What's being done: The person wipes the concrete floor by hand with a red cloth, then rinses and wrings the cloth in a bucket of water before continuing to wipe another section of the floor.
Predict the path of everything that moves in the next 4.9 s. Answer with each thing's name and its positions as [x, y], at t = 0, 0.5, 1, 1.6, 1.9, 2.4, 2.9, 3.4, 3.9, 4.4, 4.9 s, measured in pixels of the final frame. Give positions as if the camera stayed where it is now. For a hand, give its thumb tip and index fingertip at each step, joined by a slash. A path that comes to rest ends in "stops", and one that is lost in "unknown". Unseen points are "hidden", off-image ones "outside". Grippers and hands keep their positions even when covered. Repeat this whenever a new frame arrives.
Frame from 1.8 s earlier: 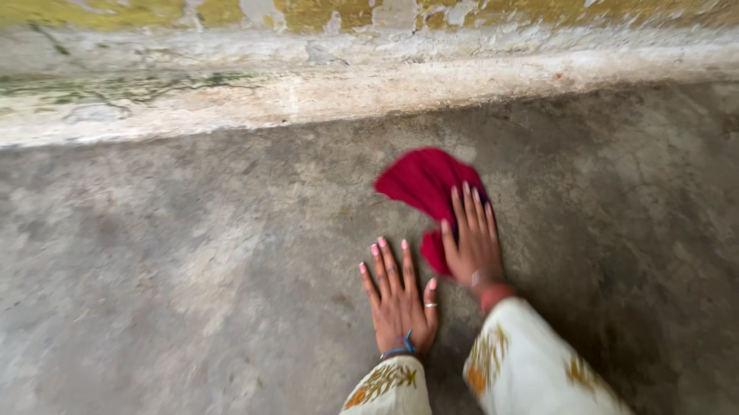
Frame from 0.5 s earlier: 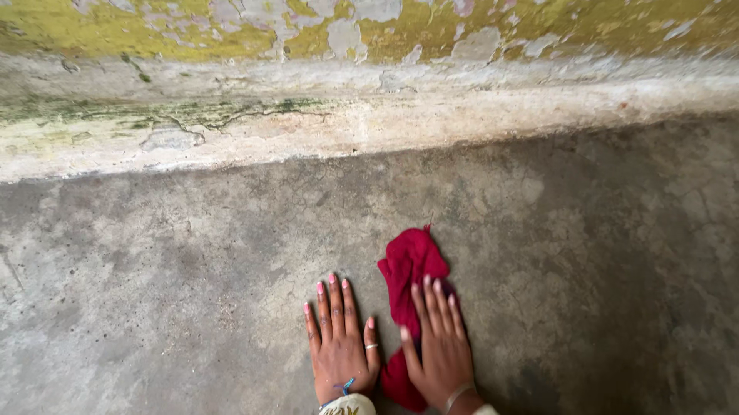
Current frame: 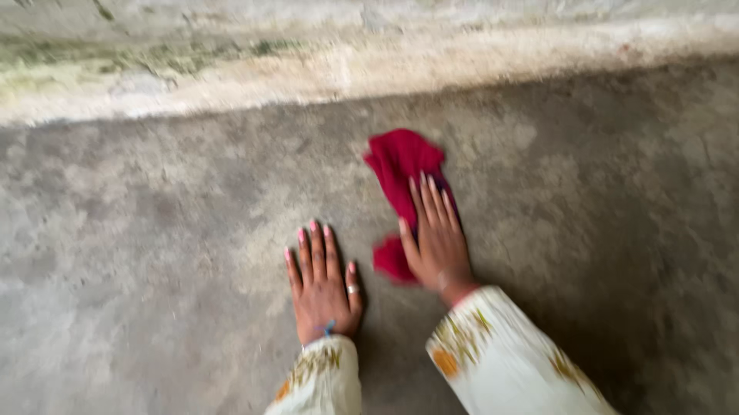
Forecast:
red cloth: [405, 187] [400, 220] [404, 238] [623, 408] [471, 368] outside [584, 303] outside outside outside outside
left hand: [348, 263]/[321, 225] [347, 261]/[321, 223] [347, 262]/[323, 223] [368, 281]/[335, 235] [477, 400]/[461, 339] [475, 396]/[472, 341] [470, 392]/[468, 339] [477, 400]/[473, 346] [487, 406]/[472, 342] outside outside
right hand: [401, 225]/[416, 185] [394, 230]/[411, 195] [399, 272]/[417, 229] [577, 400]/[623, 406] outside/[481, 380] outside [593, 325]/[612, 295] outside outside outside outside

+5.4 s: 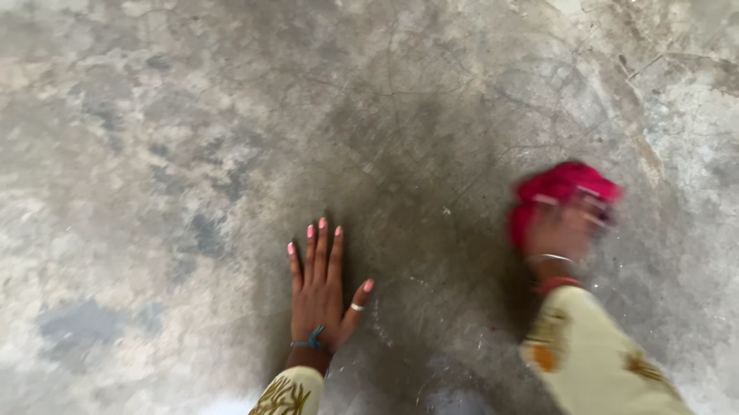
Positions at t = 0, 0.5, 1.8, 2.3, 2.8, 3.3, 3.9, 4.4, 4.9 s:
red cloth: [557, 202] [450, 239] [617, 308] [524, 240] [509, 178] [591, 240] [387, 352] [700, 390] [627, 380]
left hand: [371, 279]/[333, 228] [372, 289]/[325, 234] [410, 379]/[363, 278] [413, 382]/[350, 279] [416, 384]/[351, 280] [405, 369]/[352, 274] [484, 326]/[452, 260] [546, 334]/[541, 268] [619, 404]/[662, 331]
right hand: [538, 204]/[566, 195] [479, 271]/[478, 234] [591, 304]/[631, 297] [545, 265]/[539, 242] [484, 195]/[507, 183] [595, 274]/[611, 238] outside/[402, 383] [668, 400]/[706, 400] outside/[651, 382]

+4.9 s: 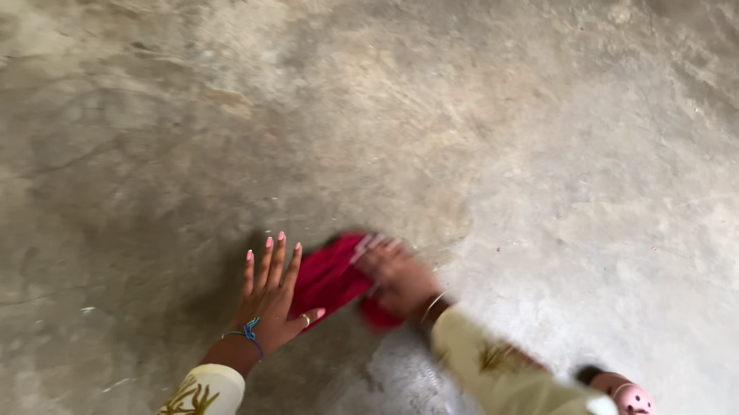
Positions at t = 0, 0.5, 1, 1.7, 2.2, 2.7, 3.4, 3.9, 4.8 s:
red cloth: [344, 276] [568, 214] [402, 195] [490, 167] [599, 155] [593, 185] [531, 96] [598, 135] [629, 91]
left hand: [326, 311]/[300, 240] [414, 281]/[364, 214] [417, 281]/[363, 218] [397, 287]/[358, 221] [452, 275]/[422, 224] [538, 207]/[485, 161] [548, 205]/[486, 160] [548, 203]/[491, 153] [622, 123]/[597, 97]
right hand: [379, 297]/[359, 260] [563, 228]/[586, 211] [418, 216]/[405, 186] [481, 192]/[488, 170] [596, 166]/[613, 141] [611, 198]/[621, 168] [552, 109]/[547, 84] [592, 161]/[612, 136] [623, 120]/[629, 96]

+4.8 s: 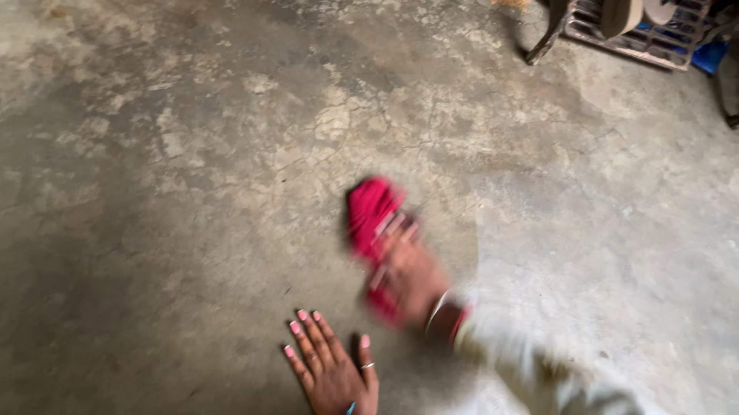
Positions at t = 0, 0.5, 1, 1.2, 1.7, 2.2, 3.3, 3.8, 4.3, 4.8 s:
red cloth: [378, 231] [463, 179] [439, 264] [468, 223] [479, 255] [551, 230] [561, 274] [554, 194] [684, 252] [581, 256]
left hand: [362, 338]/[311, 316] [359, 342]/[310, 320] [360, 340]/[311, 318] [360, 340]/[311, 318] [361, 341]/[310, 317] [361, 341]/[310, 317] [451, 313]/[429, 277] [522, 289]/[492, 255] [513, 295]/[483, 259] [521, 294]/[490, 258]
right hand: [387, 275]/[382, 236] [479, 199]/[490, 165] [428, 294]/[441, 255] [483, 236]/[491, 207] [459, 288]/[485, 260] [548, 230]/[575, 212] [571, 273]/[592, 247] [538, 206]/[560, 185] [692, 274]/[722, 259] [564, 279]/[588, 255]

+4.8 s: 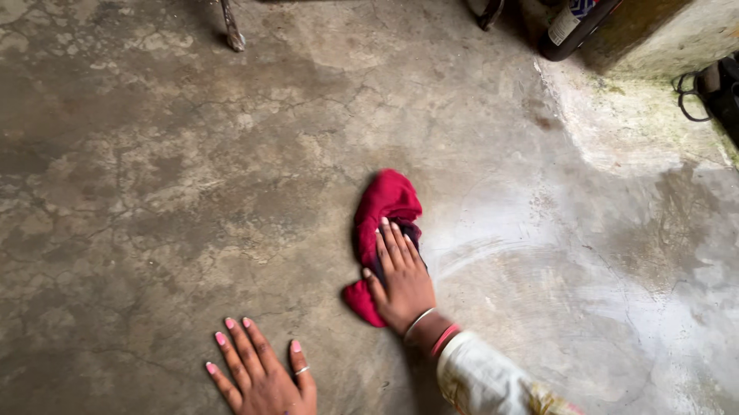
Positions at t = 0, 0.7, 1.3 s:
red cloth: [383, 236] [354, 218] [461, 239]
right hand: [377, 270]/[389, 232] [368, 250]/[362, 209] [432, 275]/[460, 244]

